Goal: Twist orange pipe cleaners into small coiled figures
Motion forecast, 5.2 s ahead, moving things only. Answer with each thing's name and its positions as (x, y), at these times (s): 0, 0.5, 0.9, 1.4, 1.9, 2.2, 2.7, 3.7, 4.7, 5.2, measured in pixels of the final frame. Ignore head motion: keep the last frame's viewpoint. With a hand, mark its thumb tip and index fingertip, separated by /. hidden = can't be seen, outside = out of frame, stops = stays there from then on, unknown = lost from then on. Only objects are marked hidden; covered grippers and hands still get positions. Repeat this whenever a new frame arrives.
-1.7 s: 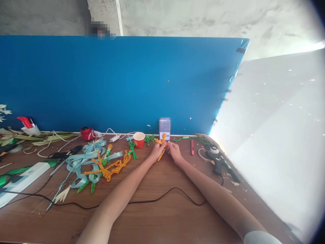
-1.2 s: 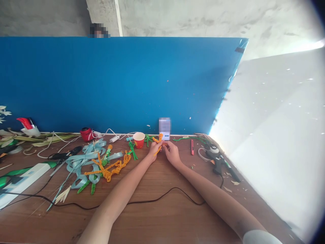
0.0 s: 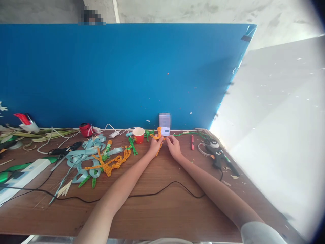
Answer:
right hand: (167, 137)/(165, 139) (166, 139)/(166, 143) (169, 136)/(169, 145) (165, 140)/(164, 138) (167, 139)/(166, 142) (168, 139)/(167, 142) (171, 136)/(167, 140) (168, 138)/(167, 143) (166, 138)/(166, 137) (166, 139)/(164, 140)

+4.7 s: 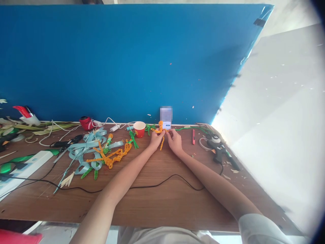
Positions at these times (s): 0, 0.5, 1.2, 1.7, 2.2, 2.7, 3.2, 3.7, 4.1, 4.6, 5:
right hand: (167, 133)/(167, 132) (167, 134)/(165, 134) (167, 133)/(167, 138) (168, 132)/(167, 136) (167, 133)/(167, 134) (171, 133)/(170, 133) (170, 132)/(170, 133) (170, 132)/(169, 131) (167, 133)/(167, 132) (167, 133)/(166, 135) (167, 134)/(167, 136)

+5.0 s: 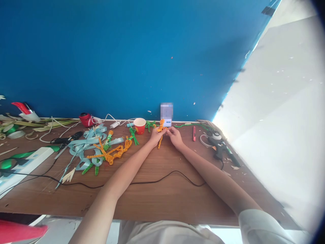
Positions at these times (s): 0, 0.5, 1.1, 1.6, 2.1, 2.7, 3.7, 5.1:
orange pipe cleaner figure: (161, 128) (162, 129) (165, 130) (165, 130) (164, 125) (167, 124) (173, 104) (174, 117)
left hand: (167, 129)/(166, 129) (167, 131)/(166, 130) (167, 132)/(168, 131) (168, 133)/(169, 129) (167, 127)/(167, 126) (168, 129)/(174, 126) (202, 148)/(185, 149) (172, 122)/(164, 131)
right hand: (167, 130)/(167, 132) (169, 130)/(167, 130) (171, 130)/(169, 132) (170, 131)/(168, 132) (169, 128)/(169, 130) (183, 127)/(177, 129) (181, 107)/(181, 111) (175, 119)/(177, 121)

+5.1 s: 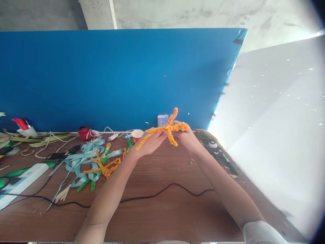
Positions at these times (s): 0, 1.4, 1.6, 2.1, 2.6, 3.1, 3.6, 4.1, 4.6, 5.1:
orange pipe cleaner figure: (169, 128) (170, 117) (171, 120) (175, 117) (169, 122) (162, 121) (163, 123) (166, 123) (161, 119) (160, 123)
left hand: (167, 133)/(160, 142) (171, 122)/(171, 127) (171, 125)/(169, 129) (169, 127)/(170, 134) (173, 132)/(174, 119) (169, 123)/(168, 122) (171, 124)/(171, 127) (171, 124)/(171, 127) (165, 120)/(165, 120) (166, 122)/(165, 127)
right hand: (170, 131)/(172, 132) (177, 121)/(178, 124) (173, 124)/(176, 127) (181, 117)/(184, 121) (173, 125)/(175, 131) (173, 124)/(175, 116) (173, 129)/(168, 126) (170, 130)/(177, 137) (174, 120)/(176, 127) (173, 132)/(163, 129)

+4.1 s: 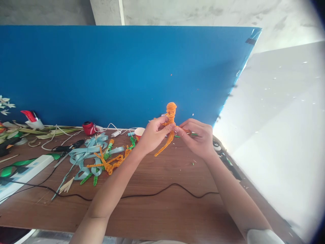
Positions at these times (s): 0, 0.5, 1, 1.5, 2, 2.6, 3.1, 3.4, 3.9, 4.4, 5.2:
orange pipe cleaner figure: (171, 122) (167, 118) (165, 122) (167, 122) (163, 121) (167, 121) (163, 122) (167, 121) (169, 125) (162, 121) (147, 112)
left hand: (177, 123)/(176, 127) (170, 119)/(171, 119) (172, 121)/(170, 126) (177, 124)/(173, 123) (171, 120)/(169, 120) (173, 123)/(173, 123) (172, 122)/(169, 122) (175, 124)/(171, 123) (178, 129)/(175, 129) (171, 124)/(167, 124) (157, 112)/(154, 113)
right hand: (176, 129)/(182, 137) (180, 119)/(182, 127) (177, 131)/(168, 128) (182, 119)/(184, 130) (174, 127)/(174, 120) (173, 126)/(180, 133) (175, 131)/(167, 130) (178, 125)/(176, 121) (178, 136)/(177, 134) (177, 144)/(176, 145) (182, 124)/(188, 135)

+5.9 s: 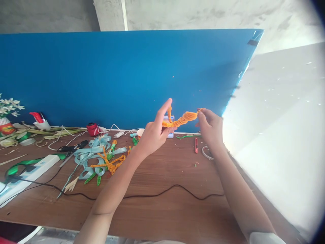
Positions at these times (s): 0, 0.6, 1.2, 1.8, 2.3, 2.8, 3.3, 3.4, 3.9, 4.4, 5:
orange pipe cleaner figure: (174, 124) (163, 113) (167, 128) (159, 153) (163, 152) (176, 155) (168, 149) (167, 150) (162, 149) (153, 148) (155, 151)
left hand: (176, 127)/(170, 102) (166, 116)/(159, 102) (162, 122)/(159, 118) (178, 126)/(177, 137) (183, 131)/(182, 141) (178, 128)/(178, 129) (173, 129)/(171, 133) (172, 129)/(171, 132) (166, 135)/(172, 135) (164, 137)/(171, 133) (173, 134)/(174, 130)

